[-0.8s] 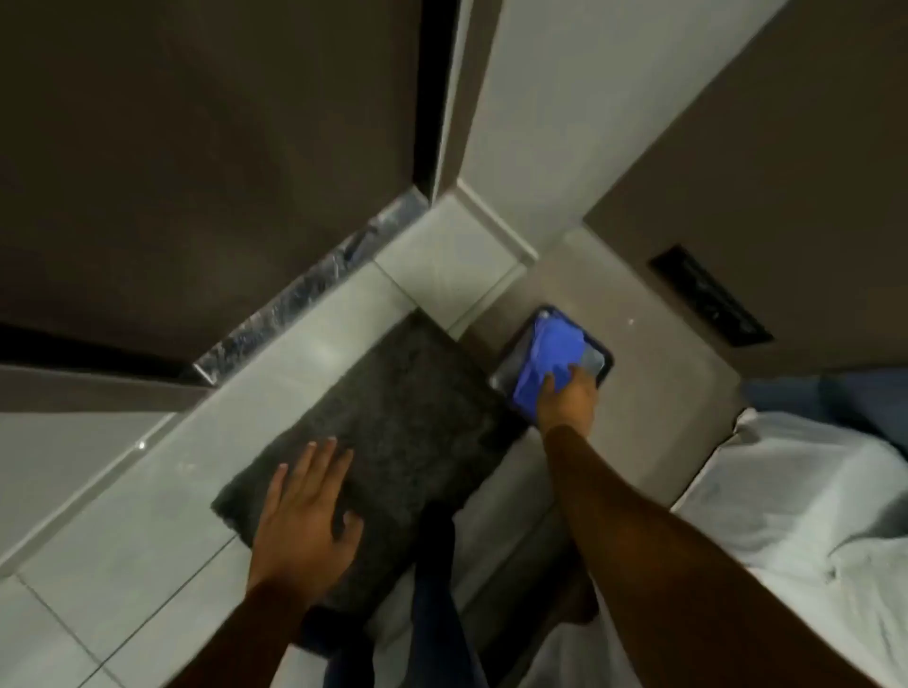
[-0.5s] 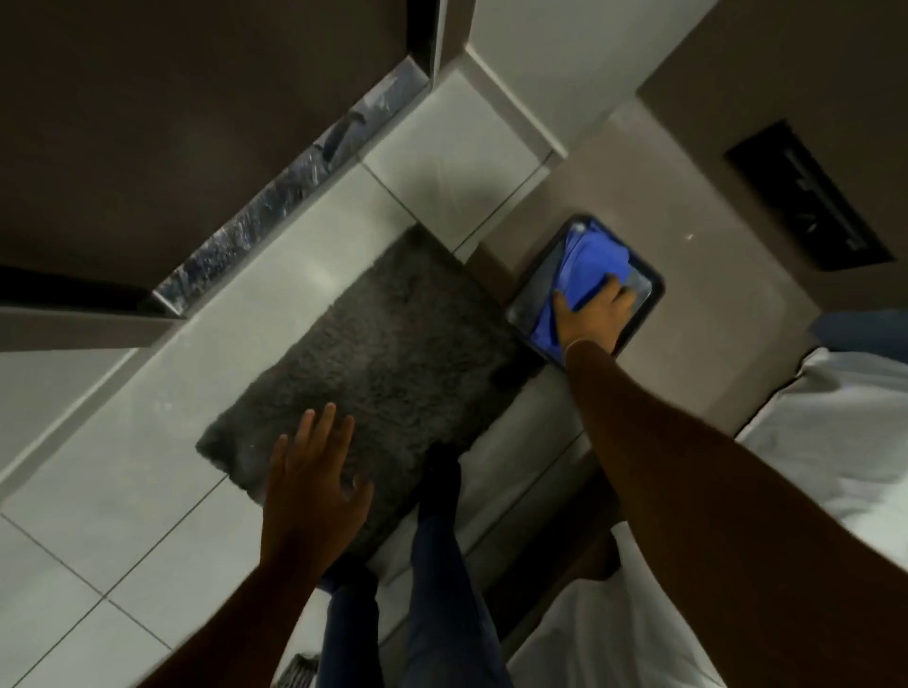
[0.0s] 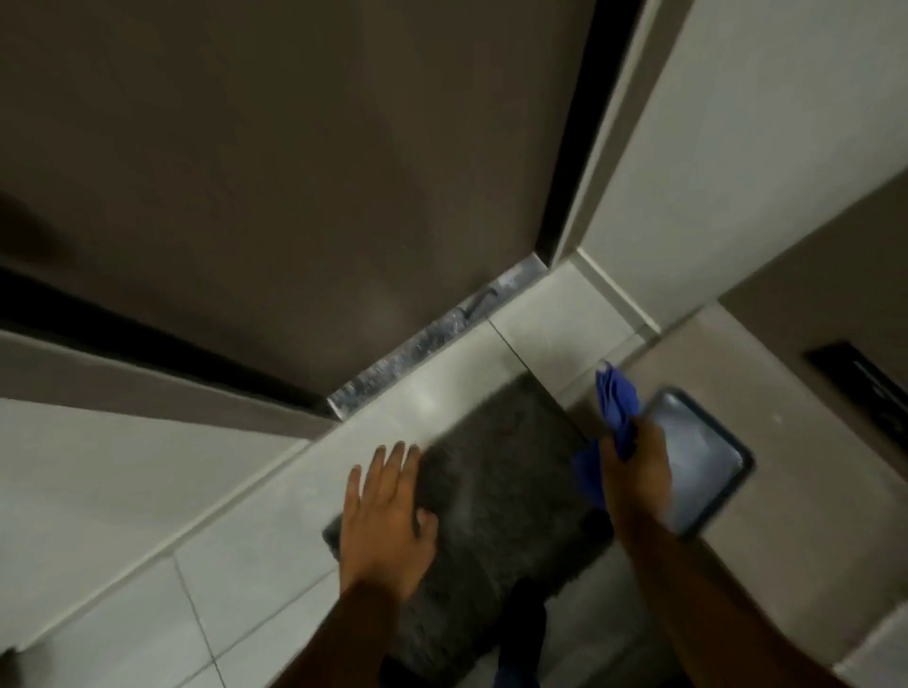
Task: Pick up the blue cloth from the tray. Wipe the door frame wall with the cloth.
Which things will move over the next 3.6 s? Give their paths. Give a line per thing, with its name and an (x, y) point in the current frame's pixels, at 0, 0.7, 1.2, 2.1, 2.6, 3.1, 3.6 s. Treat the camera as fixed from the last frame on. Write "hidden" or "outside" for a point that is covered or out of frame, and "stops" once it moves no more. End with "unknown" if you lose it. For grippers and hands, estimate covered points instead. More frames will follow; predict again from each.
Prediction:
blue cloth: (610, 428) hidden hidden hidden hidden outside outside

